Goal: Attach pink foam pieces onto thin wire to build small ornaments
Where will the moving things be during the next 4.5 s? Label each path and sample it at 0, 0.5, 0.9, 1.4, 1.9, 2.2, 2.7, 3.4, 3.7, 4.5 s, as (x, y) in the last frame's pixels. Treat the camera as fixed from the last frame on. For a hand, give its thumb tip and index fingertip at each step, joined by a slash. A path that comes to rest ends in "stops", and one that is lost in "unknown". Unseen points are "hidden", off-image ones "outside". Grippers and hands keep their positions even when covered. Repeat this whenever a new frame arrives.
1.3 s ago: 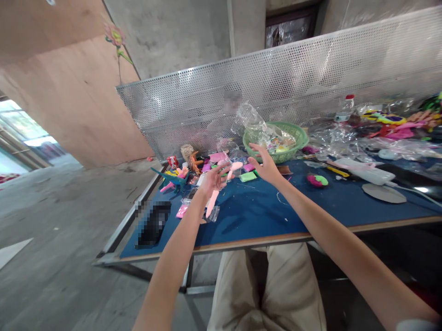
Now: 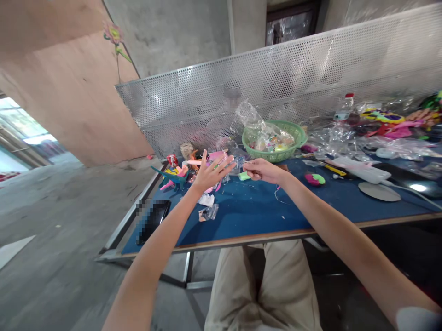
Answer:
thin wire frame with pink foam tip: (220, 165) (233, 182) (236, 185) (233, 190) stops
left hand: (223, 170)/(235, 165) (226, 177)/(235, 176) (227, 180)/(237, 178) (225, 184)/(240, 179) (215, 174)/(222, 173) (215, 175)/(222, 175) (216, 178)/(223, 178) (216, 178)/(224, 178) (218, 177)/(224, 176) (236, 181)/(235, 182)
right hand: (243, 163)/(245, 173) (243, 183)/(244, 194) (240, 190)/(244, 202) (260, 164)/(260, 168) (260, 166)/(257, 164) (256, 166)/(254, 164) (255, 168)/(253, 164) (254, 167)/(256, 167) (254, 168)/(254, 166) (233, 184)/(225, 179)

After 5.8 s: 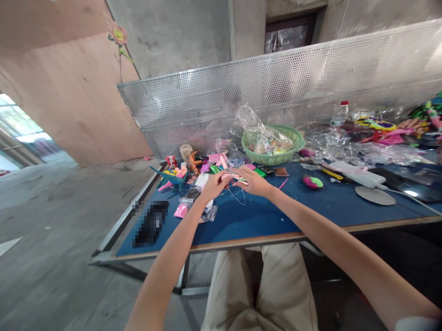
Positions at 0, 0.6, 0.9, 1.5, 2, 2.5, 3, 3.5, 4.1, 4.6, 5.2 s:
small pink foam piece: (229, 177) (215, 169) (210, 171) (216, 177) (221, 176) (232, 184) (229, 174) (215, 167) (227, 171) (221, 169) (215, 171)
left hand: (232, 176)/(232, 180) (218, 172)/(222, 173) (215, 172)/(216, 175) (219, 175)/(220, 185) (225, 177)/(224, 179) (240, 184)/(235, 192) (228, 174)/(231, 177) (219, 172)/(221, 168) (235, 181)/(233, 170) (224, 171)/(219, 166) (221, 173)/(221, 171)
right hand: (235, 183)/(228, 172) (269, 150)/(264, 152) (262, 155)/(257, 160) (251, 165)/(248, 170) (247, 167)/(239, 167) (232, 186)/(225, 180) (245, 169)/(241, 172) (271, 147)/(269, 163) (238, 160)/(225, 165) (231, 172)/(227, 164) (232, 186)/(231, 182)

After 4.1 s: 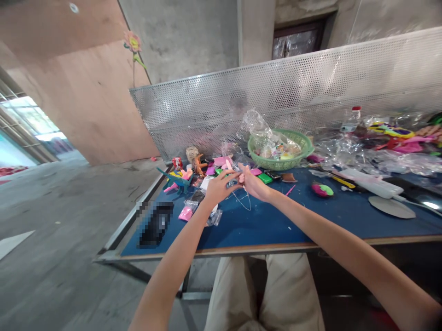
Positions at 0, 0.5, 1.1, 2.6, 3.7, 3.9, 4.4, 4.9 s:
thin wire frame with pink foam tip: (241, 195) (241, 194) (240, 193) (244, 168) (243, 166) stops
small pink foam piece: (233, 175) (227, 173) (221, 174) (222, 172) (226, 174) (228, 175) stops
left hand: (240, 185)/(238, 173) (230, 174)/(224, 170) (226, 176)/(227, 174) (225, 174)/(227, 173) (228, 176)/(227, 173) (230, 178)/(229, 175) (233, 178)/(230, 176) (234, 179)/(231, 178)
right hand: (244, 164)/(231, 168) (237, 176)/(233, 168) (238, 190)/(236, 186) (245, 174)/(239, 168) stops

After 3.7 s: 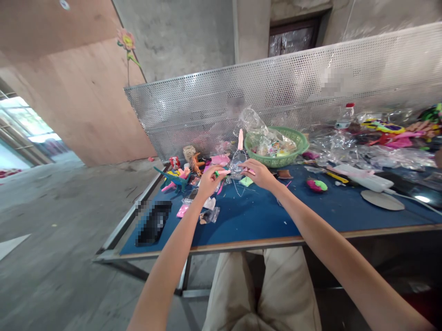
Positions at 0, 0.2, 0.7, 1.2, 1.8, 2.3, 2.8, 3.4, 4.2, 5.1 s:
small pink foam piece: (223, 172) (225, 174) (226, 175) (226, 176) (226, 178) (225, 194) (229, 185) (232, 174) stops
left hand: (225, 174)/(224, 171) (227, 176)/(226, 173) (230, 176)/(228, 174) (231, 177)/(228, 176) (231, 176)/(231, 177) (230, 179)/(228, 177) (227, 191)/(225, 191) (232, 172)/(231, 174) (233, 174)/(232, 172) (231, 174)/(229, 172)
right hand: (241, 172)/(235, 166) (241, 172)/(235, 166) (242, 171)/(235, 165) (241, 172)/(234, 165) (241, 173)/(233, 168) (242, 172)/(235, 167) (244, 172)/(237, 168) (235, 182)/(230, 163) (237, 175)/(231, 173) (271, 148)/(269, 150)

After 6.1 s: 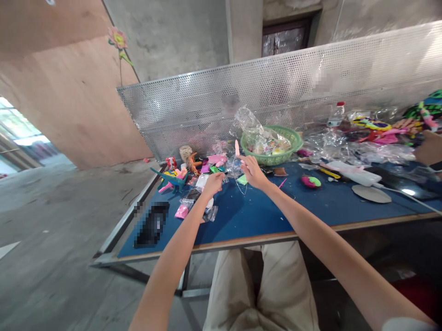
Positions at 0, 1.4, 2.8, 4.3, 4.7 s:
right hand: (241, 165)/(234, 162) (240, 178)/(239, 172) (237, 175)/(236, 169) (238, 170)/(233, 162) (240, 168)/(233, 161)

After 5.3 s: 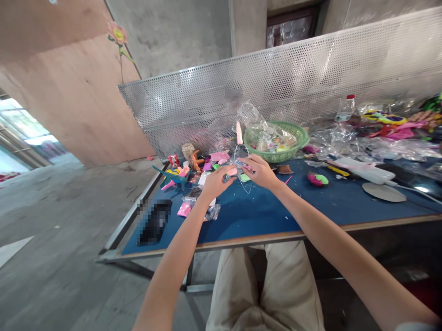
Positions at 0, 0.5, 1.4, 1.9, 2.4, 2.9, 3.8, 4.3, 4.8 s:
left hand: (236, 179)/(236, 167) (235, 180)/(237, 174) (239, 181)/(238, 179) (235, 172)/(237, 176) (234, 171)/(230, 180) (234, 170)/(234, 176) (232, 170)/(234, 175) (230, 170)/(231, 170) (236, 174)/(233, 168)
right hand: (242, 167)/(234, 159) (240, 172)/(230, 165) (241, 172)/(233, 169) (241, 170)/(233, 166) (241, 169)/(232, 166) (240, 170)/(232, 167) (244, 166)/(236, 162) stops

